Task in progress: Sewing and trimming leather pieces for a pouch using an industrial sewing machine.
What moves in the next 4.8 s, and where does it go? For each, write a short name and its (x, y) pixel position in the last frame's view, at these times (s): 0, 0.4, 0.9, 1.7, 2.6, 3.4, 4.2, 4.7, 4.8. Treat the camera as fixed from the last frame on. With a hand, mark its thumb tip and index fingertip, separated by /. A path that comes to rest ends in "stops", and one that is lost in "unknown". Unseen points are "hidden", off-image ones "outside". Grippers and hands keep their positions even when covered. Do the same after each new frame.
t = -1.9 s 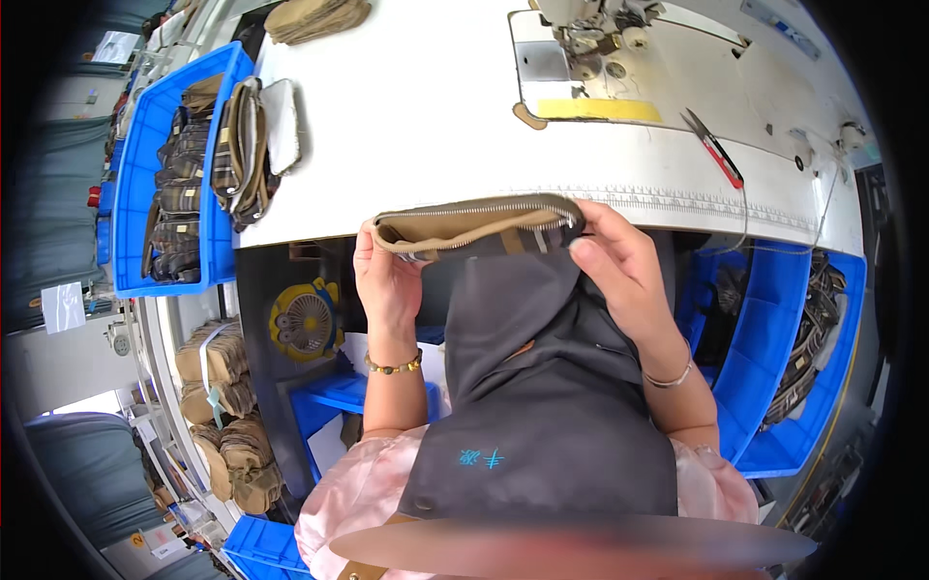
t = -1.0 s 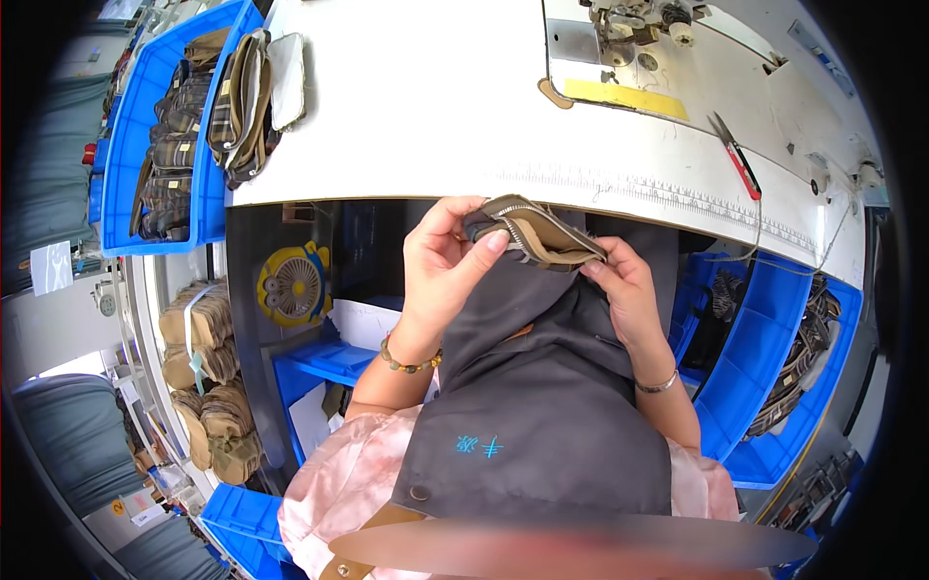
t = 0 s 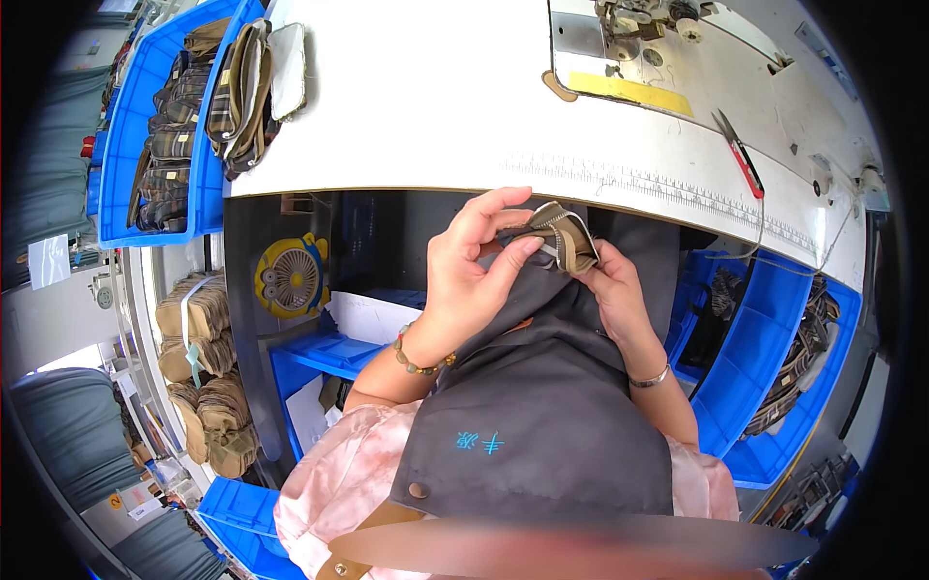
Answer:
plaid zippered pouch piece with tan lining: (553, 238) (554, 239) (511, 243) (515, 245) (842, 330) hidden hidden hidden hidden
plaid zippered pouch piece with tan lining: (287, 70) (287, 70) (287, 70) (287, 70) (287, 70) (422, 82) (541, 257) (555, 270) (557, 270)
left hand: (534, 244)/(522, 191) (526, 241)/(514, 191) (432, 242)/(443, 221) (447, 245)/(458, 229) (409, 195)/(395, 176) (365, 168)/(385, 155) (532, 257)/(519, 227) (532, 271)/(536, 246) (532, 270)/(539, 242)
right hand: (575, 262)/(568, 250) (575, 265)/(567, 251) (577, 281)/(578, 254) (569, 282)/(577, 261) (815, 357)/(819, 342) (648, 237)/(633, 227) (563, 273)/(555, 262) (581, 241)/(573, 251) (585, 240)/(579, 252)

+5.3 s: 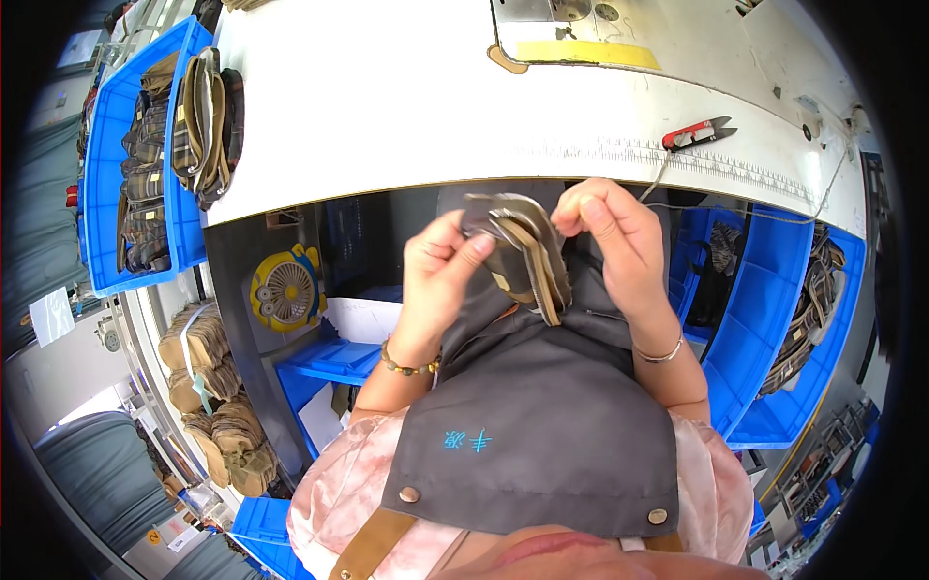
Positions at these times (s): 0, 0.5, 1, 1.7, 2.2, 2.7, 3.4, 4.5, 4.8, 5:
plaid zippered pouch piece with tan lining: (523, 251) (469, 236) (457, 225) (513, 252) (527, 266) (502, 251) (548, 279) (538, 267) stops
red-handled thread snips: (695, 133) (695, 133) (695, 133) (686, 119) (580, 189) (561, 230) (581, 229) (555, 241) stops
left hand: (488, 237)/(491, 216) (408, 221)/(412, 199) (396, 228)/(399, 206) (488, 258)/(468, 234) (498, 268)/(482, 236) (530, 265)/(501, 198) (520, 244)/(527, 232) stops
right hand: (580, 205)/(563, 223) (581, 214)/(551, 222) (538, 262)/(531, 236) (686, 127)/(705, 117) (584, 188)/(572, 198) (525, 251)/(543, 258) (542, 248)/(563, 243) (562, 256)/(562, 223) stops

